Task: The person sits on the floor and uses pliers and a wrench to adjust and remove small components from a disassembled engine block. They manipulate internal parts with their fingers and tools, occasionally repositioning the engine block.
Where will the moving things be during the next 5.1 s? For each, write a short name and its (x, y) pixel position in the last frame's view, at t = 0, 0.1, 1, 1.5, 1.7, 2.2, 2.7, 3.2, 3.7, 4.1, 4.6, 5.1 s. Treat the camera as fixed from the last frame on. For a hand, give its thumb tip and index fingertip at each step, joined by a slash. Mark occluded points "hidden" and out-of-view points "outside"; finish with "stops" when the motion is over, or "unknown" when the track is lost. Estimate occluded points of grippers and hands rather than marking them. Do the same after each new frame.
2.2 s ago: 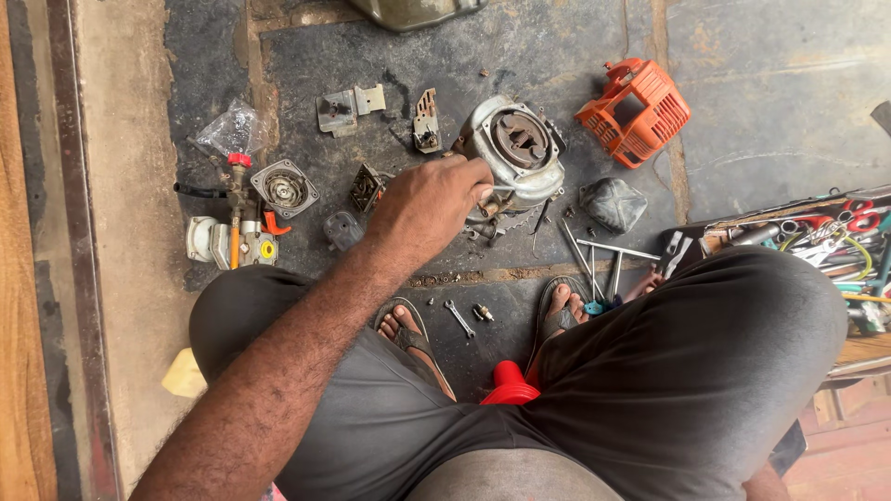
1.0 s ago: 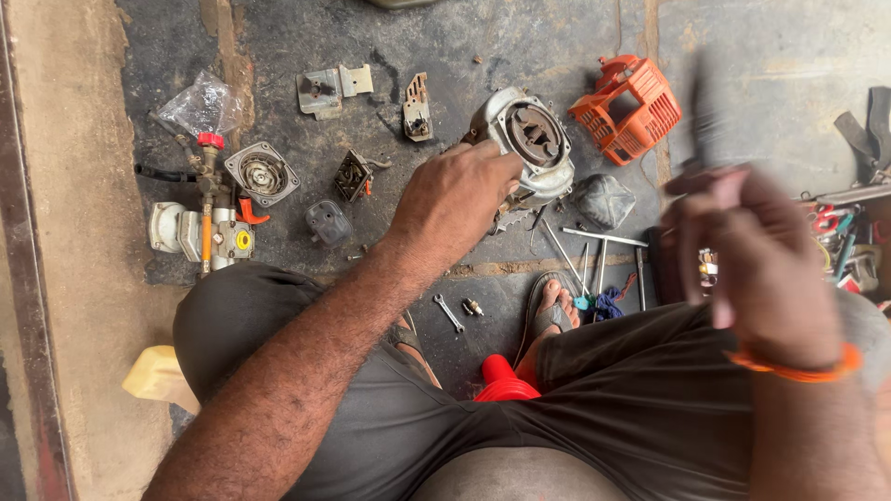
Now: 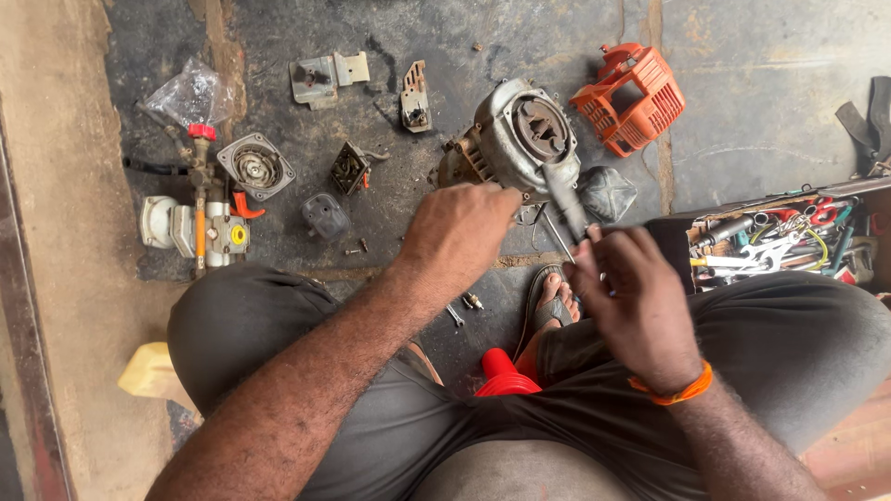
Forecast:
pink-handled pliers: (581, 232) (597, 227) (602, 225) (598, 226) (595, 228) (573, 242) (603, 228) (606, 230) (602, 234) (580, 242) (609, 229) (580, 244)
left hand: (510, 215)/(499, 208) (516, 215)/(500, 212) (522, 189)/(509, 187) (523, 193)/(510, 188) (522, 191)/(507, 188) (518, 192)/(505, 189) (522, 194)/(508, 187) (525, 203)/(510, 201) stops
right hand: (572, 268)/(588, 248) (584, 262)/(602, 245) (590, 262)/(608, 248) (587, 262)/(604, 250) (585, 263)/(602, 250) (574, 267)/(587, 250) (582, 260)/(603, 249) (591, 265)/(611, 247) (588, 273)/(610, 251) (574, 275)/(589, 254) (587, 260)/(600, 251) (577, 268)/(593, 261)

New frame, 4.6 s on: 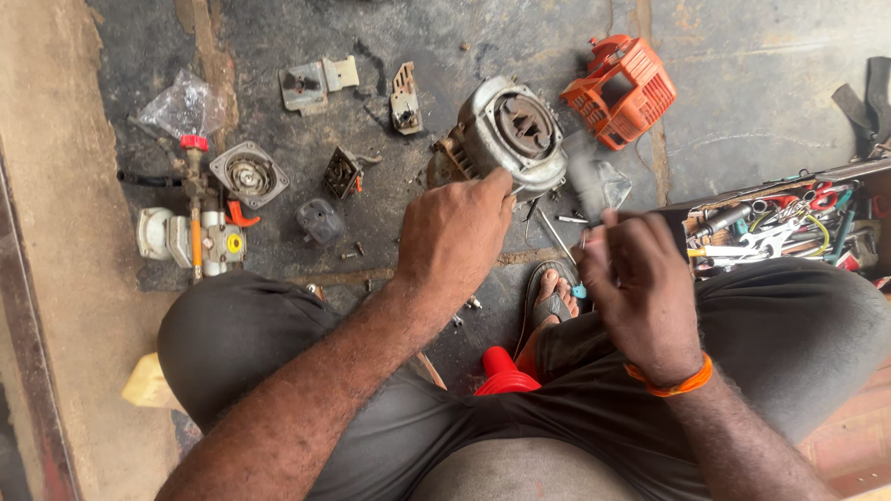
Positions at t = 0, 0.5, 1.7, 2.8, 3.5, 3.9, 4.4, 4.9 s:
silver engine block: (507, 139) (507, 139) (507, 139) (524, 146) (525, 149) (515, 140) stops
pink-handled pliers: (594, 220) (568, 235) (589, 221) (488, 320) (521, 293) (520, 279) stops
left hand: (513, 201)/(498, 194) (511, 200)/(496, 195) (512, 195)/(495, 191) (486, 165)/(517, 97) (532, 195)/(527, 119) (516, 184)/(567, 148) (537, 208)/(551, 170) (536, 202)/(551, 168)
right hand: (574, 250)/(587, 241) (566, 259)/(582, 252) (593, 243)/(597, 244) (497, 406)/(450, 350) (531, 326)/(484, 325) (537, 306)/(497, 325) (536, 302)/(500, 329) (530, 301)/(482, 294)

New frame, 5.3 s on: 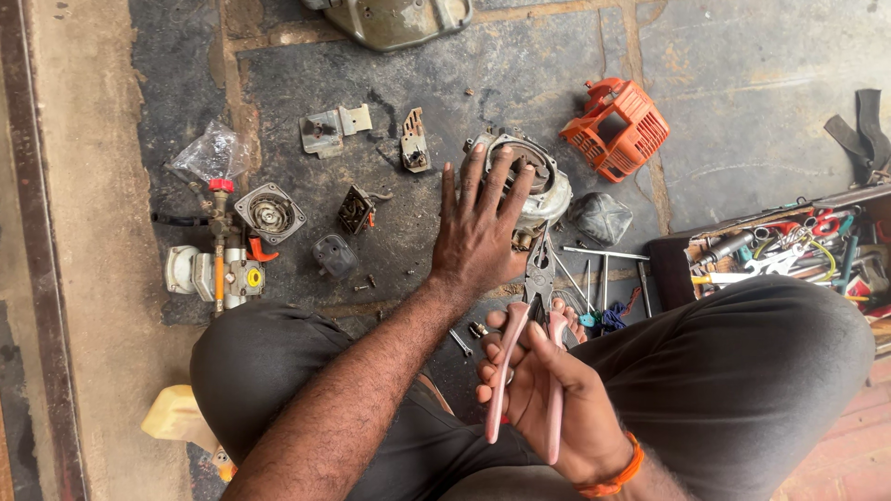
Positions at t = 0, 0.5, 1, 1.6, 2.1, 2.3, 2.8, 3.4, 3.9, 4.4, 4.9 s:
silver engine block: (518, 185) (524, 166) (509, 145) (521, 116) (520, 184) (525, 240) (525, 240) (501, 199) (506, 197) (504, 204) (504, 204)
pink-handled pliers: (537, 309) (538, 299) (545, 294) (613, 279) (639, 319) (679, 292) (531, 182) (457, 187) (449, 208) (445, 221) (444, 217)
L-shaped hex wrench: hidden hidden (541, 215) (553, 207) (546, 237) (546, 237) (546, 237) (546, 237) (567, 211) hidden hidden
left hand: (527, 243)/(527, 166) (537, 227)/(532, 163) (533, 220)/(525, 159) (539, 218)/(531, 156) (543, 256)/(529, 172) (540, 248)/(520, 176) (524, 145)/(537, 134) (492, 188)/(454, 179) (496, 189)/(442, 160) (494, 195)/(432, 179) (495, 194)/(430, 177)
right hand: (538, 326)/(496, 318) (534, 307)/(494, 314) (542, 308)/(509, 326) (626, 295)/(602, 328) (641, 338)/(616, 334) (675, 301)/(651, 301) (586, 266)/(590, 174) (562, 273)/(561, 246) (565, 222)/(573, 198) (548, 241)/(546, 224) (555, 244)/(544, 224)

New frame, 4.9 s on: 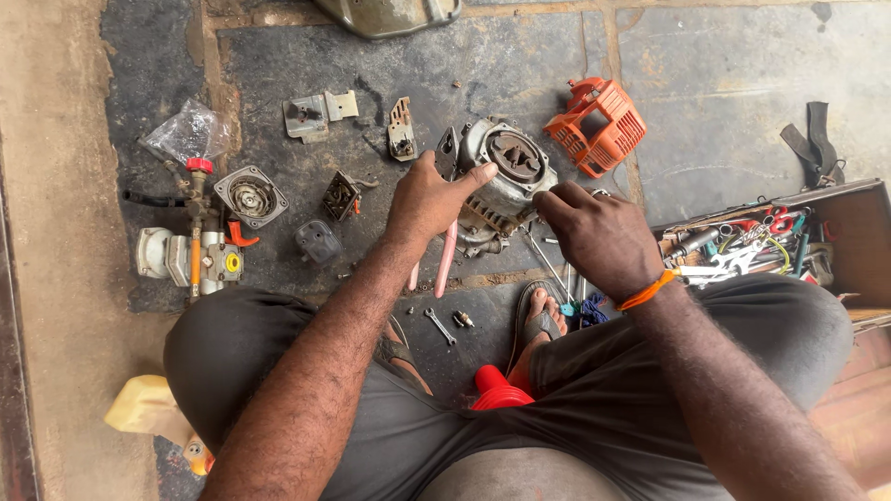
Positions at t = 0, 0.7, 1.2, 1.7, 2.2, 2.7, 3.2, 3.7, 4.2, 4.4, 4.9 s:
silver engine block: (501, 182) (502, 178) (502, 174) (496, 168) (486, 163) (472, 173) (455, 176) (455, 176) (455, 176) (455, 176) (443, 184)
pink-handled pliers: (441, 195) (430, 186) (441, 209) (474, 243) (417, 225) (382, 138) (347, 116) (340, 123) (344, 124) (344, 125) (366, 139)
left hand: (493, 172)/(427, 158) (453, 154)/(439, 182) (454, 174)/(451, 204) (475, 204)/(478, 236) (423, 187)/(437, 222) (380, 97)/(405, 127) (337, 77)/(369, 92) (328, 78)/(363, 95) (329, 80)/(362, 94) (329, 81)/(358, 92) (353, 86)/(389, 111)
right hand: (550, 218)/(540, 200) (575, 184)/(566, 182) (571, 163)/(559, 165) (536, 117)/(532, 122) (543, 143)/(546, 141) (483, 191)/(495, 186) (462, 192)/(478, 189) (448, 204)/(468, 200) (452, 198)/(470, 196) (449, 197)/(468, 197) (444, 191)/(472, 178)

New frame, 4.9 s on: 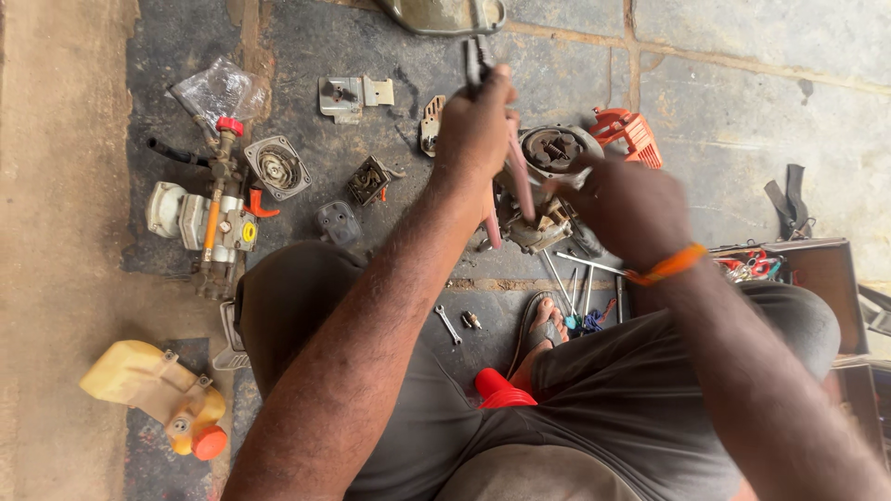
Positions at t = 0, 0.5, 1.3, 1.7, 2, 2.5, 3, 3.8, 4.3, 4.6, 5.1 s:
silver engine block: (548, 178) (554, 160) (567, 170) (565, 166) (565, 163) (576, 174) (573, 185) (571, 196) (572, 191) (577, 184) (586, 172)
pink-handled pliers: (491, 122) (618, 210) (651, 190) (649, 198) (688, 181) (690, 244) (666, 261) (671, 276) (678, 265) (693, 245) (704, 222)
L-shaped hex wrench: hidden hidden (582, 257) (578, 255) (584, 250) (595, 241) (607, 231) (609, 233) (609, 230) (615, 217) (619, 213)
left hand: (503, 69)/(514, 100) (640, 148)/(642, 190) (594, 230)/(597, 248) (592, 226)/(597, 245) (576, 221)/(552, 231) (568, 234)/(562, 123) (588, 244)/(550, 152) (572, 254)/(593, 144) (566, 245)/(597, 146) (574, 243)/(599, 142) (578, 236)/(607, 135)
right hand: (559, 183)/(578, 176) (637, 252)/(572, 237) (649, 209)/(660, 187) (646, 206)/(657, 188) (678, 213)/(672, 212) (680, 285)/(667, 248) (666, 301)/(676, 264) (678, 314)/(679, 274) (677, 295)/(701, 257) (691, 266)/(712, 232) (713, 237)/(725, 202)

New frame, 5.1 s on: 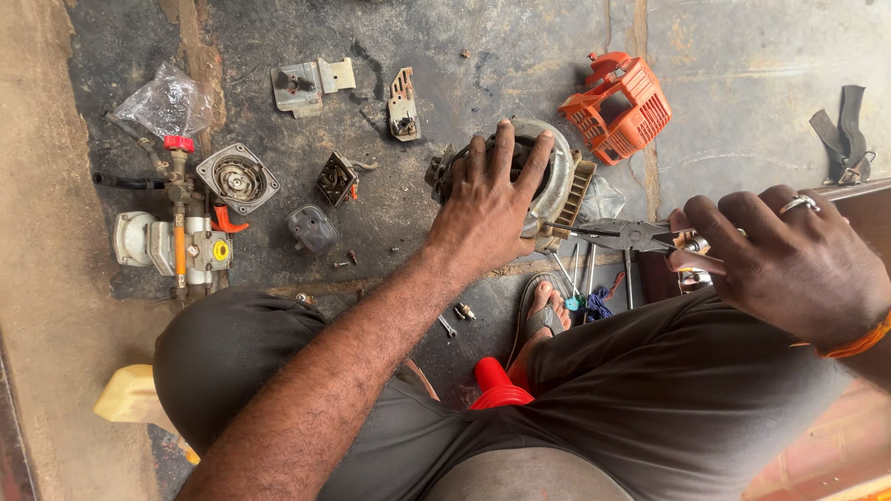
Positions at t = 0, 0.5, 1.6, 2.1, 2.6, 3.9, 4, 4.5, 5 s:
silver engine block: (529, 181) (534, 183) (535, 207) (527, 205) (539, 200) stops
pink-handled pliers: (668, 238) (671, 223) (695, 263) (688, 236) (623, 299) (635, 282) (612, 282) (641, 277) (633, 280)
L-shaped hex wrench: (568, 230) (579, 234) hidden hidden (597, 226) stops
left hand: (533, 251)/(546, 135) (537, 258)/(561, 146) (536, 278)/(536, 149) (592, 245)/(577, 223) (580, 242)/(572, 231) (578, 242)/(568, 232) stops
right hand: (680, 257)/(694, 213) (687, 240)/(687, 184) (690, 305)/(666, 269) (668, 246)/(649, 241) (619, 287)/(596, 290) (622, 297)/(602, 279) (617, 300)/(593, 282) (632, 285)/(615, 271) (628, 283)/(601, 277)

